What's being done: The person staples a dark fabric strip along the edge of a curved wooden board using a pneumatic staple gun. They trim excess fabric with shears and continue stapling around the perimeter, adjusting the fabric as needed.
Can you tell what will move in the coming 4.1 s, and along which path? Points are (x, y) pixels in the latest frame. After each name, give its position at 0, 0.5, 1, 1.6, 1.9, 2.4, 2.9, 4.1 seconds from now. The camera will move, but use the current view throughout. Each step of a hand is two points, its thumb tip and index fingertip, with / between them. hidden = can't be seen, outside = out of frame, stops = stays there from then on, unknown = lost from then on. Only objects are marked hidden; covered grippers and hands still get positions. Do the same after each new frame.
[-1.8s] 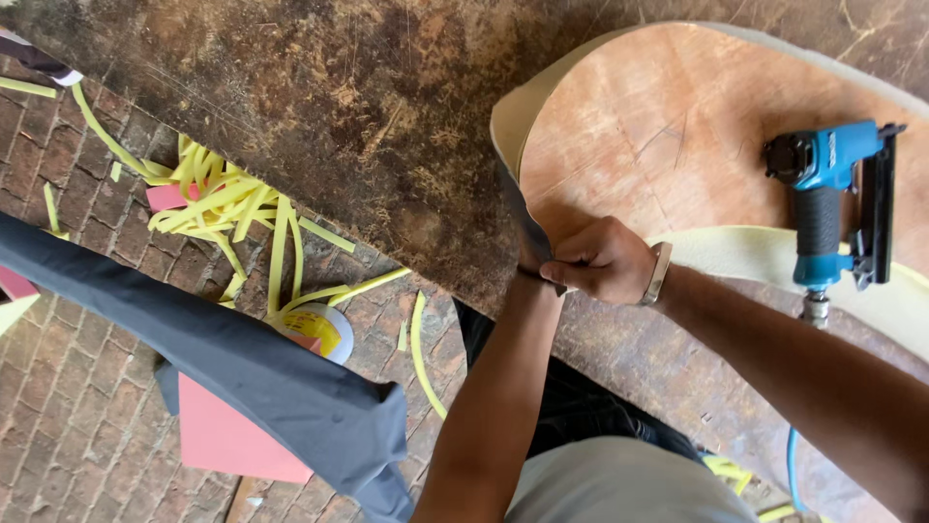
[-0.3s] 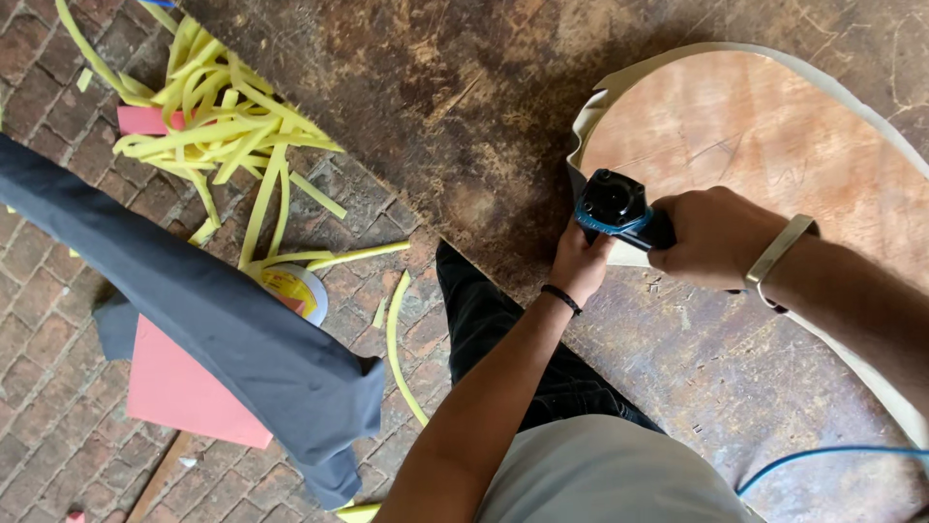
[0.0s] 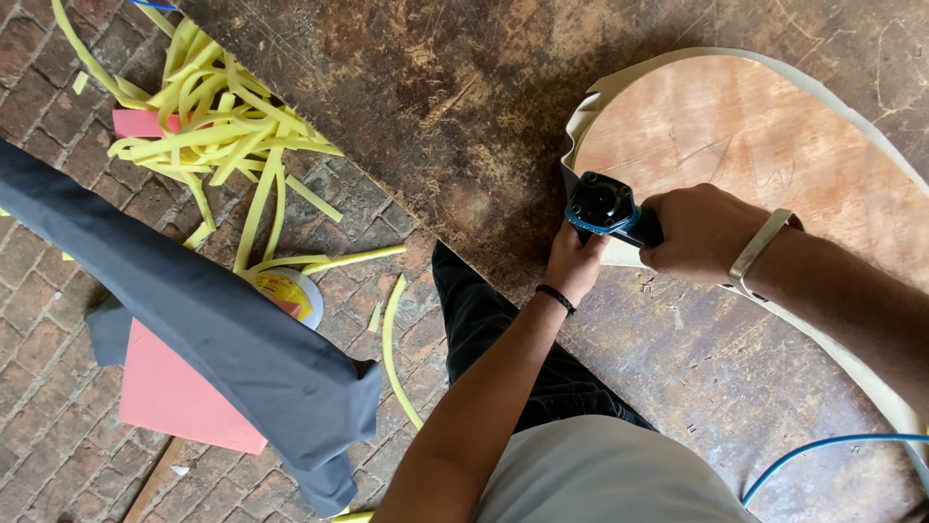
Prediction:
blue pneumatic staple gun: (610, 212) (805, 229) (864, 223) (876, 210) (876, 210) (858, 236) (730, 199) (816, 205)
curved wooden board: (769, 174) (753, 223) (753, 223) (782, 200) (790, 209) (778, 232) (830, 245) (750, 216)
dark fabric with cream backing: (572, 171) (528, 244) (571, 167) (626, 155) (621, 178) (637, 173) (626, 177) (620, 154)
left hand: (608, 225)/(602, 210) (542, 255)/(527, 272) (592, 137)/(583, 137) (644, 98)/(667, 144) (634, 154)/(638, 181) (631, 197)/(620, 187) (631, 208)/(620, 177) (571, 87)/(620, 138)
right hand: (648, 255)/(653, 242) (789, 270)/(829, 224) (756, 236)/(784, 228) (639, 157)/(637, 193) (650, 177)/(651, 213) (782, 293)/(871, 245) (688, 246)/(702, 255) (619, 184)/(605, 217)

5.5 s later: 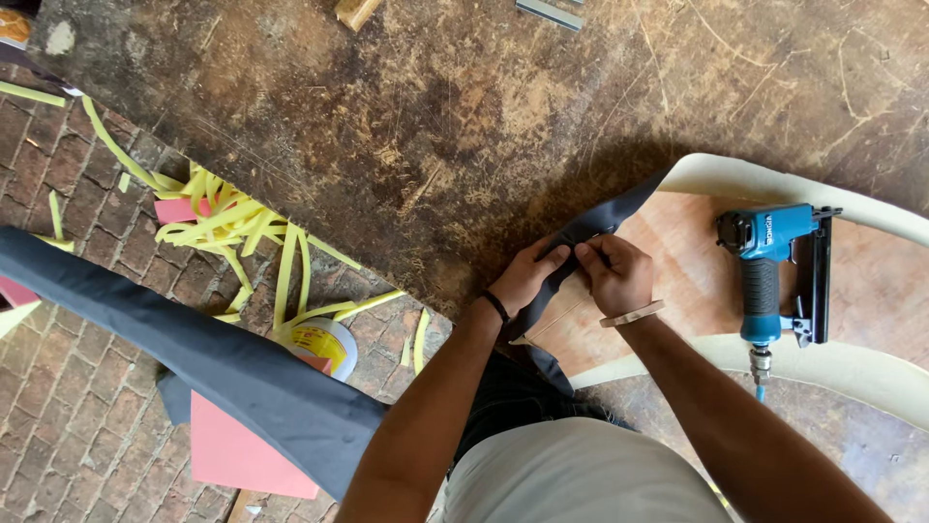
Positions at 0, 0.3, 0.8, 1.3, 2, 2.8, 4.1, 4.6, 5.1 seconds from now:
blue pneumatic staple gun: (772, 264) (772, 264) (786, 231) (616, 244) (740, 213) (749, 249) (753, 230) (676, 245) (604, 228)
curved wooden board: (704, 276) (704, 276) (713, 259) (720, 244) (776, 261) (745, 287) stops
dark fabric with cream backing: (581, 232) (582, 222) (587, 215) (578, 233) (578, 212) (572, 241) (594, 220) (588, 209) (581, 220)
left hand: (563, 249)/(566, 235) (571, 240)/(569, 248) (592, 244)/(572, 245) (594, 249)/(571, 236) (533, 227)/(573, 233) (540, 249)/(562, 265) (574, 237)/(573, 236) (575, 230)/(577, 228) (577, 227)/(582, 222)
right hand: (580, 245)/(582, 251) (586, 246)/(587, 247) (745, 272)/(803, 243) (633, 281)/(647, 275) (711, 262)/(744, 224) (558, 268)/(566, 289) (695, 262)/(735, 237) (697, 275)/(719, 263) (657, 255)/(660, 232)

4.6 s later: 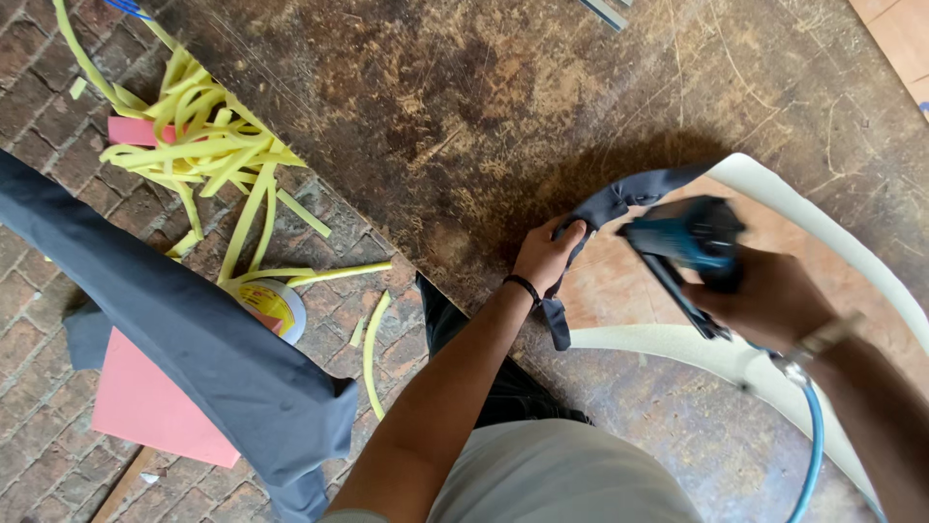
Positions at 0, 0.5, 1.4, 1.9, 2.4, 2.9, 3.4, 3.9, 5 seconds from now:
blue pneumatic staple gun: (694, 254) (629, 224) (720, 261) (691, 263) (624, 252) (616, 243) (635, 219) (642, 260) (746, 235)
curved wooden board: (806, 269) (806, 269) (793, 260) (774, 243) (762, 240) (786, 321) (793, 321) (802, 324) (840, 310)
dark fabric with cream backing: (598, 208) (589, 217) (605, 196) (604, 224) (605, 208) (639, 184) (596, 222) (601, 208) (585, 196)
left hand: (583, 225)/(581, 225) (585, 223)/(587, 220) (566, 232)/(603, 234) (604, 262)/(582, 221) (608, 266)/(579, 216) (612, 262)/(582, 210) (612, 264)/(586, 214) (589, 268)/(576, 237) (544, 296)/(547, 277)
right hand: (697, 289)/(715, 283) (664, 263)/(668, 242) (725, 309)/(743, 311) (716, 301)/(728, 284) (672, 290)/(675, 270) (651, 280)/(664, 262) (671, 260)/(683, 248) (675, 289)/(681, 268) (729, 280)/(751, 252)

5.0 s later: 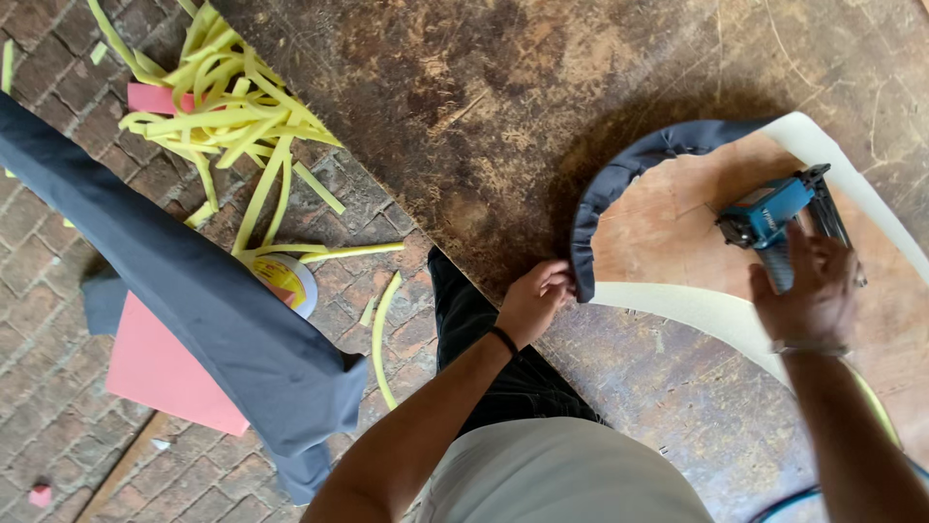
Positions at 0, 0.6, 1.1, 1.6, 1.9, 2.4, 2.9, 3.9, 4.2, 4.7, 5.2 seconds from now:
blue pneumatic staple gun: (780, 221) (803, 250) (803, 250) (803, 250) (803, 250) (803, 250) (748, 281) (580, 331) (575, 328) (549, 324) (568, 363)
curved wooden board: (864, 291) (864, 291) (864, 291) (864, 291) (864, 291) (864, 291) (864, 291) (818, 287) (790, 282) (770, 275) (801, 280)
dark fabric with cream backing: (610, 182) (600, 172) (615, 143) (628, 138) (624, 151) (642, 139) (649, 145) (636, 157) (643, 150) (634, 149) (664, 144)
left hand: (563, 281)/(567, 264) (553, 279)/(559, 258) (566, 276)/(571, 271) (576, 255)/(586, 249) (550, 273)/(592, 253) (578, 269)/(592, 250) (578, 273)/(584, 255) (566, 259)/(577, 257) (567, 254)/(575, 254) (568, 256)/(574, 253) (564, 270)/(568, 276)
right hand: (757, 272)/(782, 243) (572, 293)/(562, 301) (559, 288)/(549, 295) (578, 273)/(566, 280) (569, 263)/(560, 271) (658, 271)/(665, 267) (695, 312)/(745, 288) (542, 350)/(557, 350) (534, 350)/(547, 356) (505, 336)/(513, 350) (510, 368)/(521, 364)

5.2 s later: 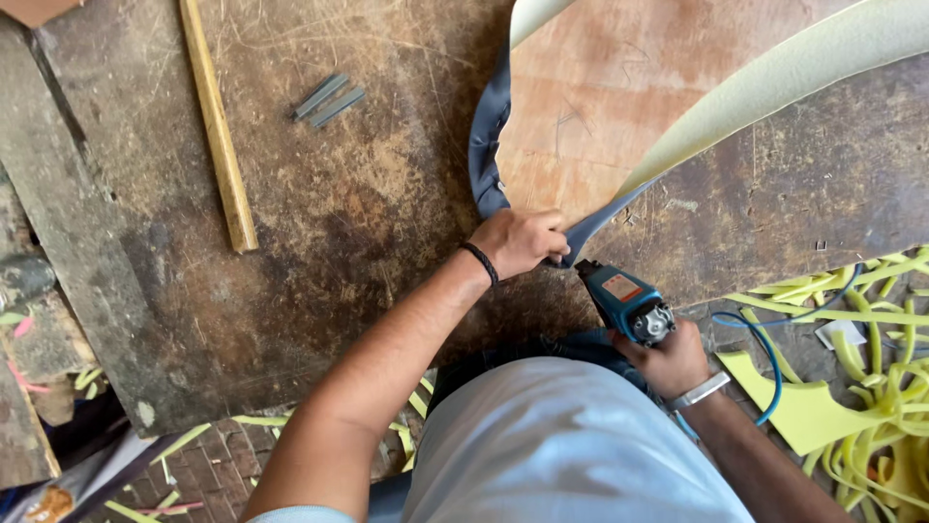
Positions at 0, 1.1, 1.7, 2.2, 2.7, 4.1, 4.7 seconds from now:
blue pneumatic staple gun: (629, 305) (691, 350) (701, 348) (820, 255) outside outside outside
curved wooden board: (668, 58) (710, 81) (703, 73) (753, 1) (760, 18) (625, 65) (684, 64)
dark fabric with cream backing: (488, 131) (537, 188) (539, 182) (525, 251) (436, 273) (305, 221) outside
left hand: (553, 256)/(559, 257) (643, 288)/(647, 267) (640, 267)/(640, 253) (544, 165)/(509, 154) (454, 183)/(436, 178) (353, 121)/(328, 115) outside
right hand: (615, 344)/(623, 329) (661, 387)/(671, 352) (671, 379)/(679, 347) (765, 295)/(789, 277) (888, 226)/outside (896, 212)/outside outside

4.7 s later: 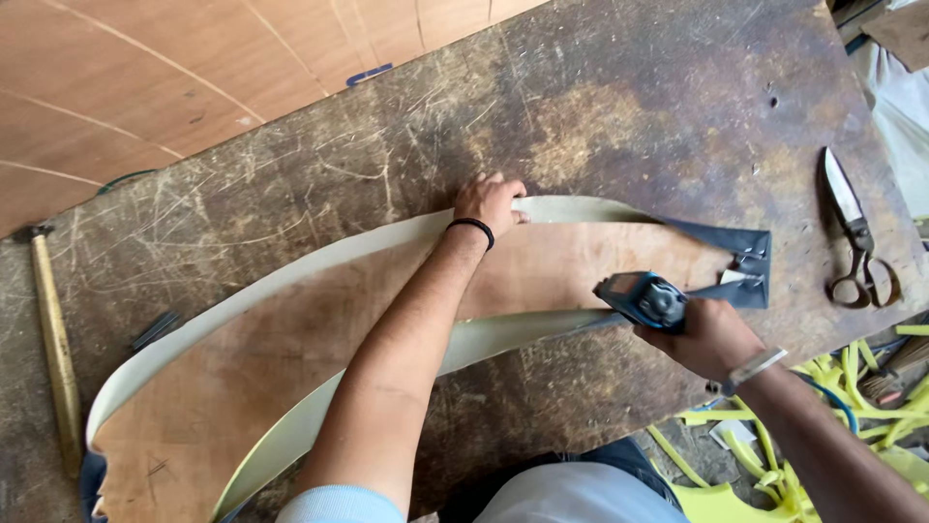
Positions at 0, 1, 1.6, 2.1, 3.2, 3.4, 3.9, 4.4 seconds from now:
blue pneumatic staple gun: (646, 302) (588, 225) (524, 281) (435, 283) (428, 305) (443, 307) (388, 332) (383, 344)
curved wooden board: (428, 288) (395, 299) (395, 299) (395, 299) (395, 299) (401, 305) (465, 273) (418, 313)
dark fabric with cream backing: (436, 230) (491, 230) (366, 252) (351, 261) (318, 286) (339, 282) (317, 307) (327, 337)
left hand: (521, 219)/(512, 199) (527, 255)/(527, 231) (360, 253)/(352, 232) (345, 262)/(350, 258) (134, 395)/(132, 405) (142, 448)/(168, 467) (287, 339)/(283, 366) (308, 367)/(305, 372)
right hand: (640, 337)/(662, 328) (582, 241)/(606, 245) (512, 300)/(538, 302) (439, 309)/(467, 306) (423, 330)/(454, 330) (434, 332)/(468, 318) (383, 360)/(410, 340) (375, 365)/(404, 350)

